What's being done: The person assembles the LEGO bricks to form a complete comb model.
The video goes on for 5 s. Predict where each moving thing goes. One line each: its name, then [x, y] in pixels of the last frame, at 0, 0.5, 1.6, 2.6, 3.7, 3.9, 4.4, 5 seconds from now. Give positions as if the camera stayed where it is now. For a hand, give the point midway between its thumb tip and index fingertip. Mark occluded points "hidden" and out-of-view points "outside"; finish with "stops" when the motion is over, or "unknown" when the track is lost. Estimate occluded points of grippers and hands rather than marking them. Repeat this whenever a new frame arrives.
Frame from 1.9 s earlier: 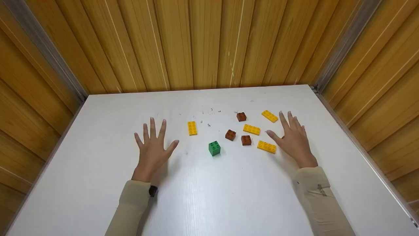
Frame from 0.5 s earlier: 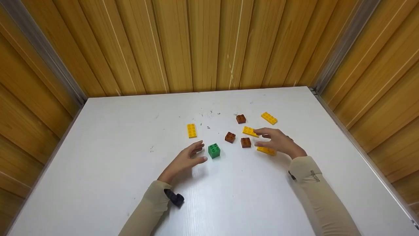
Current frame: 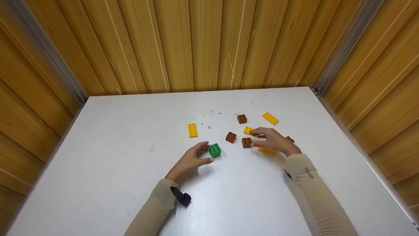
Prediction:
green square LEGO brick: [215, 150] [215, 150] [215, 150] [215, 152] [215, 157] stops
brown square LEGO brick: [247, 142] [247, 142] [246, 143] [246, 143] [238, 143] [235, 144] [228, 148] [219, 150]
right hand: [254, 140] [250, 142] [248, 146] [248, 145] [240, 145] [237, 147] [231, 152] [222, 155]

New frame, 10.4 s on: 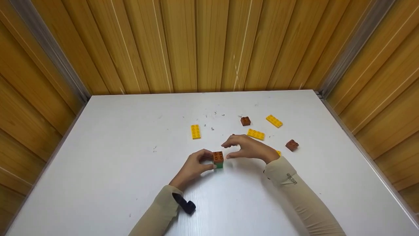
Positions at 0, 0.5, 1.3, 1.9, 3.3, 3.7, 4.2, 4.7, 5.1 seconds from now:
right hand: [228, 155] [240, 147] [253, 137] [258, 136] [257, 138] stops

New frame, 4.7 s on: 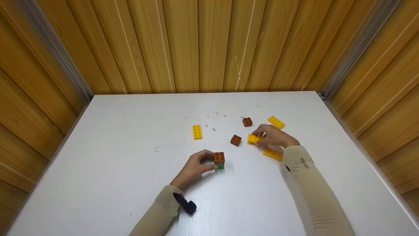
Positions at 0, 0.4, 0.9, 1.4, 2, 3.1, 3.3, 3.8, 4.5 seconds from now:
yellow flat LEGO plate: [255, 140] [254, 139] [250, 139] [243, 141] [235, 147] [225, 155] stops
right hand: [257, 141] [256, 141] [252, 141] [245, 145] [237, 151] [227, 159] stops

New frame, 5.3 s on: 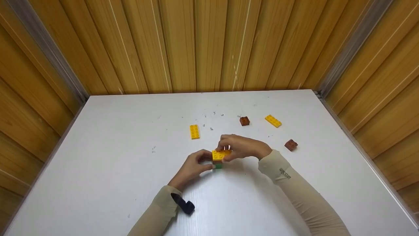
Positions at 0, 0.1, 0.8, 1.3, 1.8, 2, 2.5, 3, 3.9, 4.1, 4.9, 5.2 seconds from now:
right hand: [224, 159] [224, 159] [224, 159] [224, 159] [227, 151] [230, 147] [236, 140] [237, 140] [236, 143] stops

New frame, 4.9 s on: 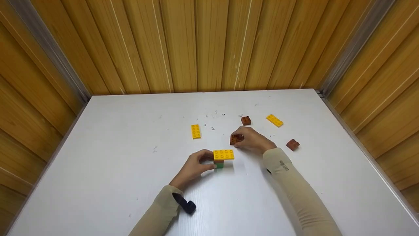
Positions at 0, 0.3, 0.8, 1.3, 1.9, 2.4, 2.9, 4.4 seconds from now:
brown square LEGO brick: [234, 140] [234, 140] [233, 140] [232, 139] [232, 138] [231, 138] [228, 139] [221, 149]
right hand: [236, 143] [236, 144] [235, 144] [235, 142] [235, 141] [233, 142] [231, 143] [224, 153]

